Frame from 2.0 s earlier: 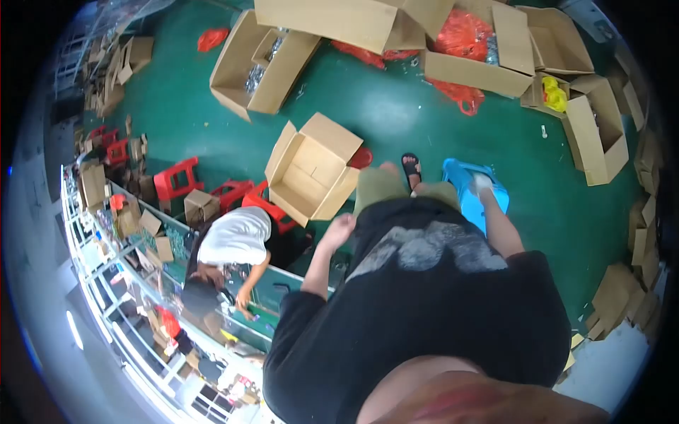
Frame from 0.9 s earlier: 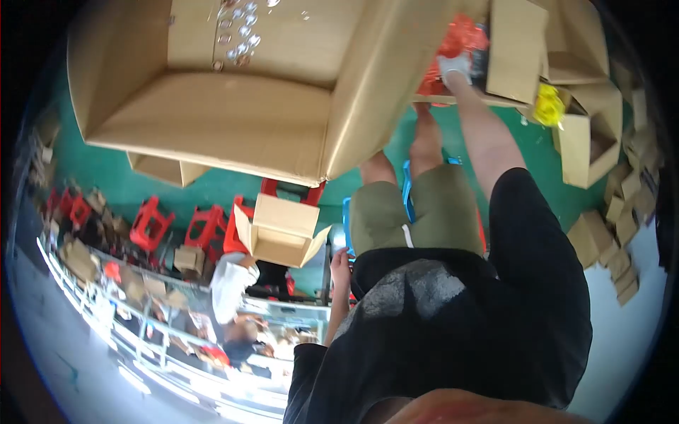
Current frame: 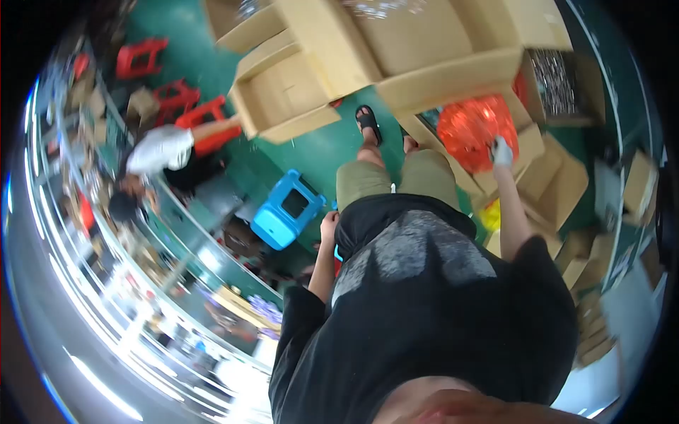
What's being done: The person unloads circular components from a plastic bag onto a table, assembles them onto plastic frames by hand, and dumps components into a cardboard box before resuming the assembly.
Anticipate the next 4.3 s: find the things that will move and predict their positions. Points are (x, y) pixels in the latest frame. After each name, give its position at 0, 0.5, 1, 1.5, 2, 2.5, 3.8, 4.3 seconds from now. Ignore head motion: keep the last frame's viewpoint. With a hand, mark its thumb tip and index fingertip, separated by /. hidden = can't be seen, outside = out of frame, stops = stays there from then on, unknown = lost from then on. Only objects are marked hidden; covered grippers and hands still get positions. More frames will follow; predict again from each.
red plastic bag of metallic rings: (476, 131) (483, 144) (423, 151) (310, 164) (208, 207) (178, 268) (188, 258) (187, 262)
left hand: (337, 213)/(337, 212) (186, 393)/(175, 376) outside (212, 410)/(199, 407) (243, 275)/(238, 273) (341, 266)/(344, 262) (258, 288)/(258, 294) (260, 288)/(260, 293)
right hand: (497, 135)/(494, 144) (508, 167)/(512, 177) (420, 156)/(430, 163) (316, 164)/(327, 170) (208, 215)/(215, 208) (156, 271)/(157, 264) (178, 259)/(174, 261) (175, 261)/(173, 262)

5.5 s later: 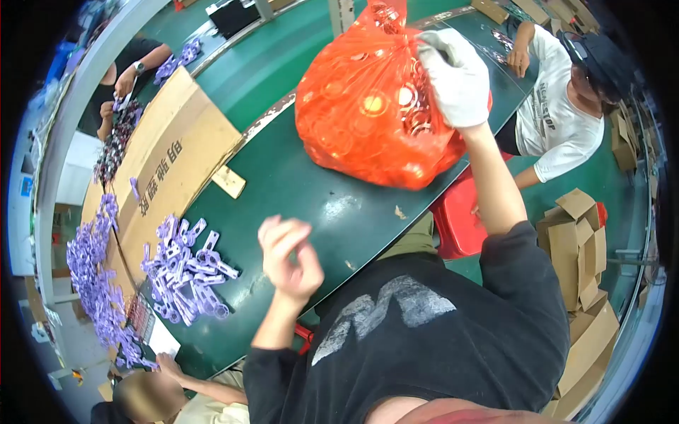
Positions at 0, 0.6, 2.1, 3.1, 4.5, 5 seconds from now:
red plastic bag of metallic rings: (382, 106) (360, 144) (356, 139) (357, 144) (392, 90) (394, 87)
left hand: (299, 240)/(303, 227) (365, 103)/(368, 89) (346, 87)/(352, 77) (342, 108)/(364, 81) outside (372, 83)/(363, 33)
right hand: (417, 50)/(415, 41) (385, 105)/(385, 90) (378, 94)/(378, 75) (399, 130)/(412, 112) (473, 15)/(477, 7) (465, 55)/(484, 36)

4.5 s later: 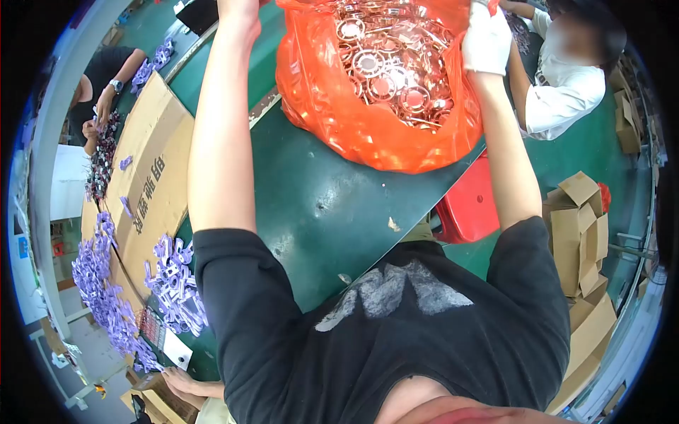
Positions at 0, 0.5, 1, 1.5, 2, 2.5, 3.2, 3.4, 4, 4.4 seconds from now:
red plastic bag of metallic rings: (382, 85) (384, 89) (390, 84) (389, 77) (316, 132) stops
handful of metallic rings: hidden hidden hidden (323, 8) (255, 214) (261, 209) (273, 205) (270, 206) (255, 206) (250, 207)
left hand: outside (353, 94)/(338, 32) (374, 86)/(392, 50) outside (258, 213)/(244, 191) (247, 202)/(247, 195) (255, 197)/(256, 188) (254, 197)/(253, 188) (248, 195)/(244, 188) (245, 197)/(237, 189)
right hand: outside (470, 56)/(496, 33) (445, 88)/(463, 63) (428, 81)/(443, 55) (247, 193)/(246, 163) (252, 195)/(248, 184) (263, 177)/(261, 175) (261, 176)/(261, 169) (266, 178)/(263, 169) (261, 212)/(243, 188)

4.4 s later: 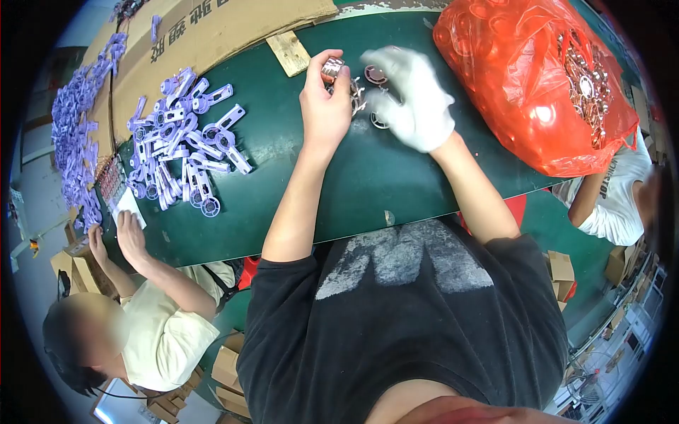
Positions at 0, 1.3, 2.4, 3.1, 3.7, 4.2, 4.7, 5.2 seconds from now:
handful of metallic rings: (342, 85) (315, 97) (378, 110) (377, 103) hidden hidden hidden hidden
thin metallic sprue: hidden (372, 99) (397, 99) (432, 135) (420, 129) (405, 136) hidden hidden
purple plastic fan frame: hidden hidden hidden hidden hidden (229, 156) (224, 156) (416, 115)
left hand: (345, 70)/(340, 56) (319, 104)/(312, 81) (392, 116)/(381, 130) (368, 110)/(378, 86) (387, 89)/(388, 60) (228, 146)/(205, 135) (227, 146)/(219, 143) (350, 156)/(350, 122)
right hand: (368, 97)/(370, 57) (401, 117)/(405, 91) (406, 102)/(410, 93) (433, 145)/(434, 128) (424, 135)/(430, 122) (398, 124)/(404, 121) outside (400, 132)/(404, 126)

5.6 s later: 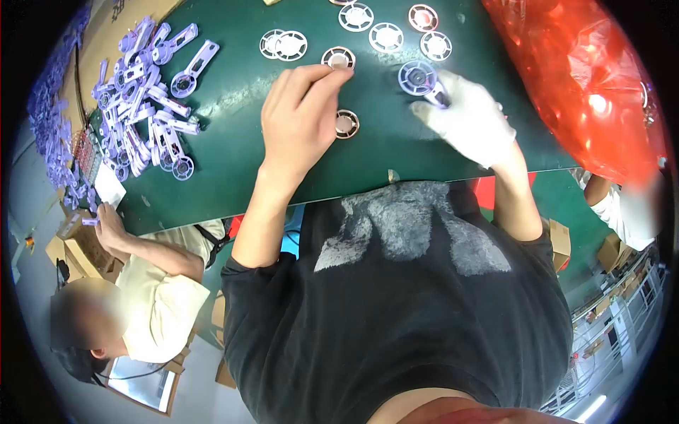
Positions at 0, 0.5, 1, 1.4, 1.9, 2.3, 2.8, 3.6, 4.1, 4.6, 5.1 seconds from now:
purple plastic fan frame: (422, 82) (409, 115) (419, 122) (423, 123) (419, 86) hidden hidden hidden hidden hidden hidden
purple plastic fan frame: (194, 69) (194, 69) (194, 69) (194, 69) (194, 69) (194, 69) (197, 63) (408, 84) (418, 103) (419, 100) (437, 87)
round metallic spoked ring: (344, 124) (387, 115) (400, 120) (407, 126) hidden hidden hidden hidden hidden hidden hidden
round metallic spoked ring: (291, 46) (291, 46) (291, 46) (291, 46) (291, 46) (291, 46) (291, 46) (329, 48) (397, 95) (405, 105) (417, 95)
left hand: (333, 93)/(347, 76) (383, 137)/(394, 98) (397, 140)/(417, 100) (406, 148)/(431, 97) (422, 83)/(432, 70) unknown
right hand: (420, 109)/(428, 97) (415, 132)/(412, 122) (412, 137)/(405, 128) (400, 139)/(403, 143) (400, 103)/(405, 82) (428, 96)/(426, 73) (420, 92)/(413, 76) (405, 96)/(412, 79) (412, 107)/(415, 94) (396, 118)/(408, 125) (412, 105)/(416, 91)

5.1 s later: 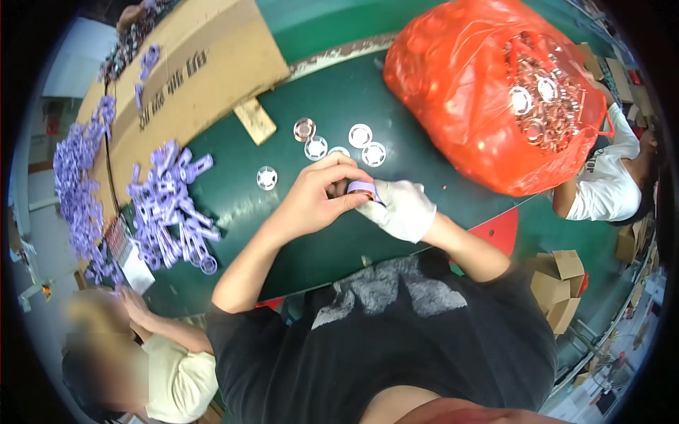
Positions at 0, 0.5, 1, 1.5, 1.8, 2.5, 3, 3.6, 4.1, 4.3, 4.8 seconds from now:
purple plastic fan frame: (363, 190) outside hidden hidden hidden hidden hidden hidden hidden hidden hidden
purple plastic fan frame: hidden hidden hidden (218, 223) (205, 220) (366, 194) (369, 206) (361, 206) (362, 191) hidden hidden
round metallic spoked ring: (309, 183) (309, 183) (309, 183) (309, 183) (309, 183) (311, 184) (347, 204) (357, 215) (343, 186) hidden hidden
left hand: (359, 194)/(364, 180) (286, 19)/(288, 13) (221, 222)/(207, 206) (227, 215)/(212, 201) (215, 213)/(202, 206) (315, 200)/(310, 170) (358, 220)/(343, 185) (367, 227)/(357, 191) (345, 168)/(348, 160) (279, 45)/(287, 42) (236, 182)/(224, 174)
right hand: (355, 205)/(362, 193) (382, 196)/(378, 187) (378, 190)/(374, 184) (372, 198)/(368, 191) (370, 201)/(367, 193) (371, 208)/(368, 213) (374, 216)/(365, 225) (351, 222)/(356, 210) (362, 200)/(369, 176) (381, 192)/(382, 171) (372, 203)/(368, 186)

